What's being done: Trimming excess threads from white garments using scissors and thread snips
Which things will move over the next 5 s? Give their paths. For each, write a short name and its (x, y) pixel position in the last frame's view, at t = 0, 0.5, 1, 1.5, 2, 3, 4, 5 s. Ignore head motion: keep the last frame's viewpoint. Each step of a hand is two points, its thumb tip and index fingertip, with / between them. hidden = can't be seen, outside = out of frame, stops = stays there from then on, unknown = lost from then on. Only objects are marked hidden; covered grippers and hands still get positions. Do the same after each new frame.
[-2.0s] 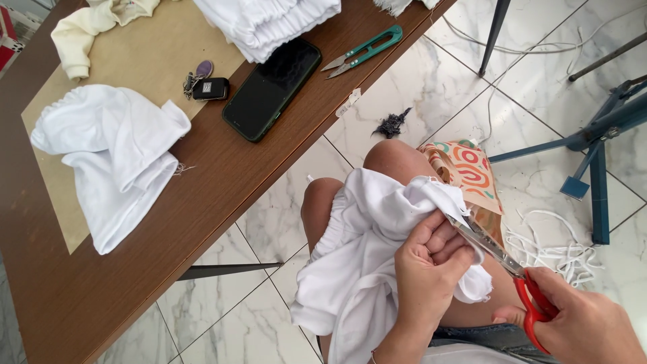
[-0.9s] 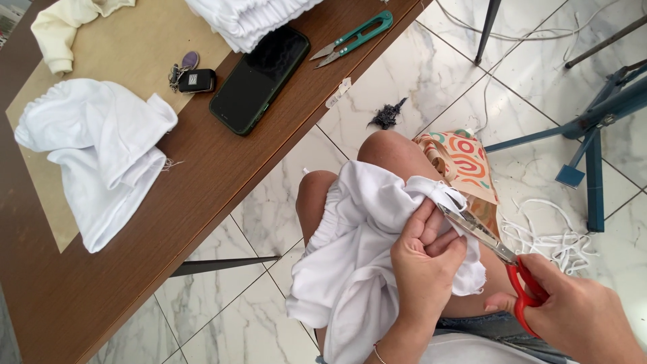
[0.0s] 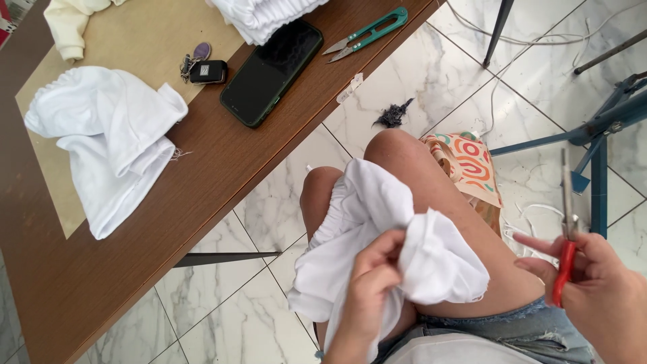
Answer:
red-handled scissors: (569, 235) (432, 169) (508, 233) (518, 273) (521, 275) (522, 257) (489, 234) (485, 234)
white elastic-waist shorts: (374, 243) (360, 261) (357, 241) (359, 241) (359, 241) (350, 232) (337, 221) (337, 224)
left hand: (408, 272)/(422, 245) (395, 304)/(395, 310) (430, 246)/(443, 235) (444, 248)/(443, 228) (446, 247)/(446, 226) (424, 214)/(409, 191) (415, 199)/(401, 174) (407, 194)/(387, 172)
right hand: (520, 268)/(553, 257) (411, 193)/(444, 193) (492, 280)/(514, 247) (505, 319)/(534, 279) (524, 317)/(534, 280) (515, 298)/(539, 260) (496, 274)/(503, 235) (474, 279)/(496, 237)

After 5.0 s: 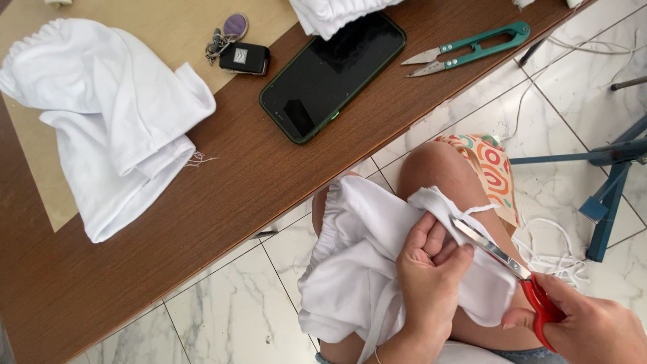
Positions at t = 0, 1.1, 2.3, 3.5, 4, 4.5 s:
red-handled scissors: (523, 274) (517, 284) (500, 363) (552, 322) (573, 362) (562, 344)
white elastic-waist shorts: (379, 258) (379, 264) (401, 301) (442, 308) (421, 298) (419, 305)
left hand: (472, 244)/(442, 205) (486, 275)/(455, 220) (471, 363)/outside (482, 319)/(446, 264) (500, 353)/(474, 301) (512, 357)/(496, 310)
right hand: (503, 319)/(534, 279) (503, 333)/(531, 288) outside (538, 353)/(561, 333) outside outside/(573, 350)

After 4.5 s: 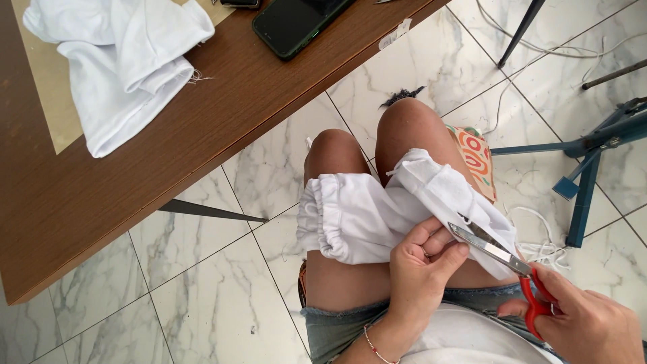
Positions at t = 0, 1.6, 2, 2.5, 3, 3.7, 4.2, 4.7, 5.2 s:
red-handled scissors: (523, 269) (520, 259) (569, 260) (641, 289) hidden hidden (414, 293) stops
white elastic-waist shorts: (389, 214) (388, 212) (389, 213) (396, 212) (403, 220) (392, 223) (415, 208) (415, 116) (403, 213)
left hand: (468, 246)/(457, 214) (431, 194)/(429, 185) (439, 199)/(438, 197) (432, 219)/(429, 218) (426, 245)/(419, 243) (342, 251)/(348, 231) (331, 246)/(312, 214) (308, 269)/(313, 283) (334, 300)/(329, 305)
right hand: (502, 301)/(533, 272) (495, 297)/(527, 261) (508, 257)/(533, 235) (624, 228)/(597, 224) unknown

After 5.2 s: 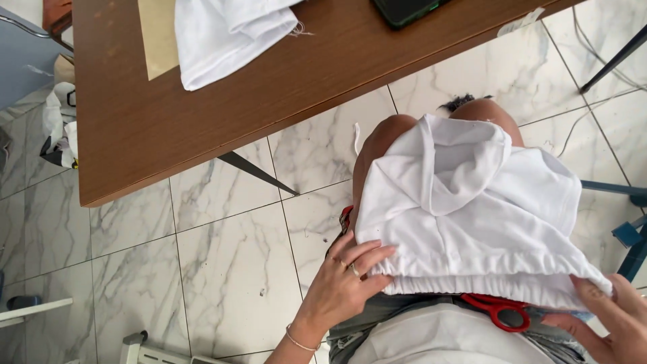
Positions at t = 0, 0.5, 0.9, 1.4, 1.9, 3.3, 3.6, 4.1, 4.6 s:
white elastic-waist shorts: (470, 212) (465, 198) (464, 181) (463, 178) (466, 179) (458, 199) (458, 203) stops
left hand: (390, 276)/(383, 280) (385, 225)/(382, 225) (389, 200)/(371, 210) (390, 198)/(372, 205) (392, 201)/(374, 207) (399, 286)/(384, 253) (384, 248)/(383, 245) (365, 266)/(349, 237) (302, 258)/(300, 255)
right hand: (549, 323)/(577, 278) (543, 223)/(547, 226) (510, 184)/(541, 190) (435, 218)/(436, 219) (435, 225)/(430, 218) (516, 276)/(517, 262) (501, 253)/(503, 247) stops

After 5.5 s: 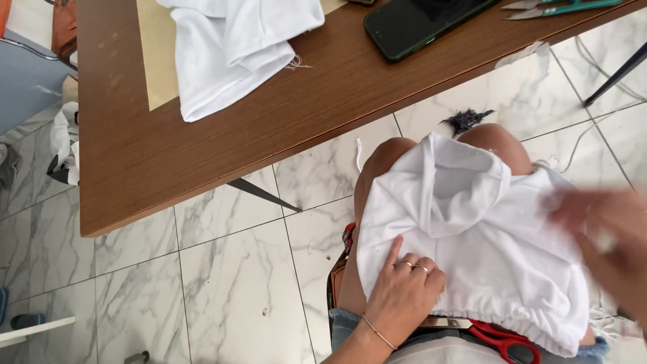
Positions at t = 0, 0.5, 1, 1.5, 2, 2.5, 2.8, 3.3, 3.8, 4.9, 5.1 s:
white elastic-waist shorts: (473, 243) (473, 236) (476, 229) (477, 228) (476, 229) (476, 231) (475, 231) (472, 233) (476, 248) (506, 272) (498, 272)
green thread snips: (561, 6) (504, 172) (467, 283) (462, 280) (470, 276) (472, 271) (462, 283) (516, 229) (529, 8) outside outside
left hand: (438, 278)/(431, 283) (432, 275)/(422, 275) (435, 270)/(423, 273) (429, 269)/(418, 270) (417, 268)/(411, 268) (417, 280)/(412, 264) (429, 272)/(414, 276) (310, 248)/(317, 225) (396, 327)/(407, 321) (433, 280)/(434, 281) (536, 235)/(489, 205)

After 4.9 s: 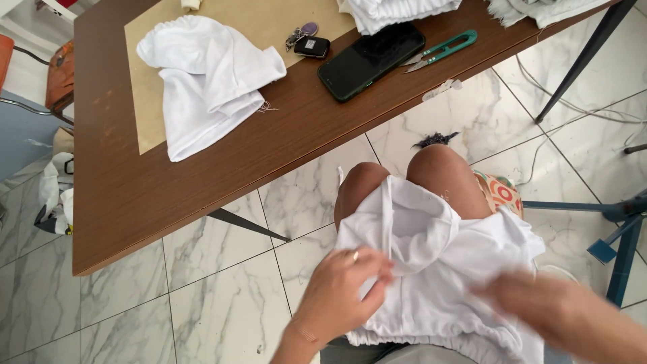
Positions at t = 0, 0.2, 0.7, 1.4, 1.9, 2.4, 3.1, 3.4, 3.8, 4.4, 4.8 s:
green thread snips: (442, 51) (442, 51) (442, 51) (442, 51) (442, 51) (442, 51) (469, 63) (553, 245) (558, 283) (599, 295) (571, 304)
left hand: (384, 282)/(385, 283) (464, 236)/(426, 214) (435, 250)/(411, 252) (527, 273)/(513, 255) (536, 253)/(514, 240) (517, 244)/(509, 227) (513, 254)/(507, 243) (515, 254)/(509, 249) (518, 257)/(510, 255) (519, 260)/(512, 257) (512, 257)/(521, 259)
right hand: (503, 314)/(473, 291) (457, 198)/(446, 190) (538, 178)/(549, 146) (532, 236)/(519, 230) (534, 253)/(532, 246) (541, 254)/(540, 251) (490, 57)/(485, 62) (554, 250)/(547, 234) (539, 286)/(568, 279) (576, 285)/(583, 297) (555, 304)/(573, 308)

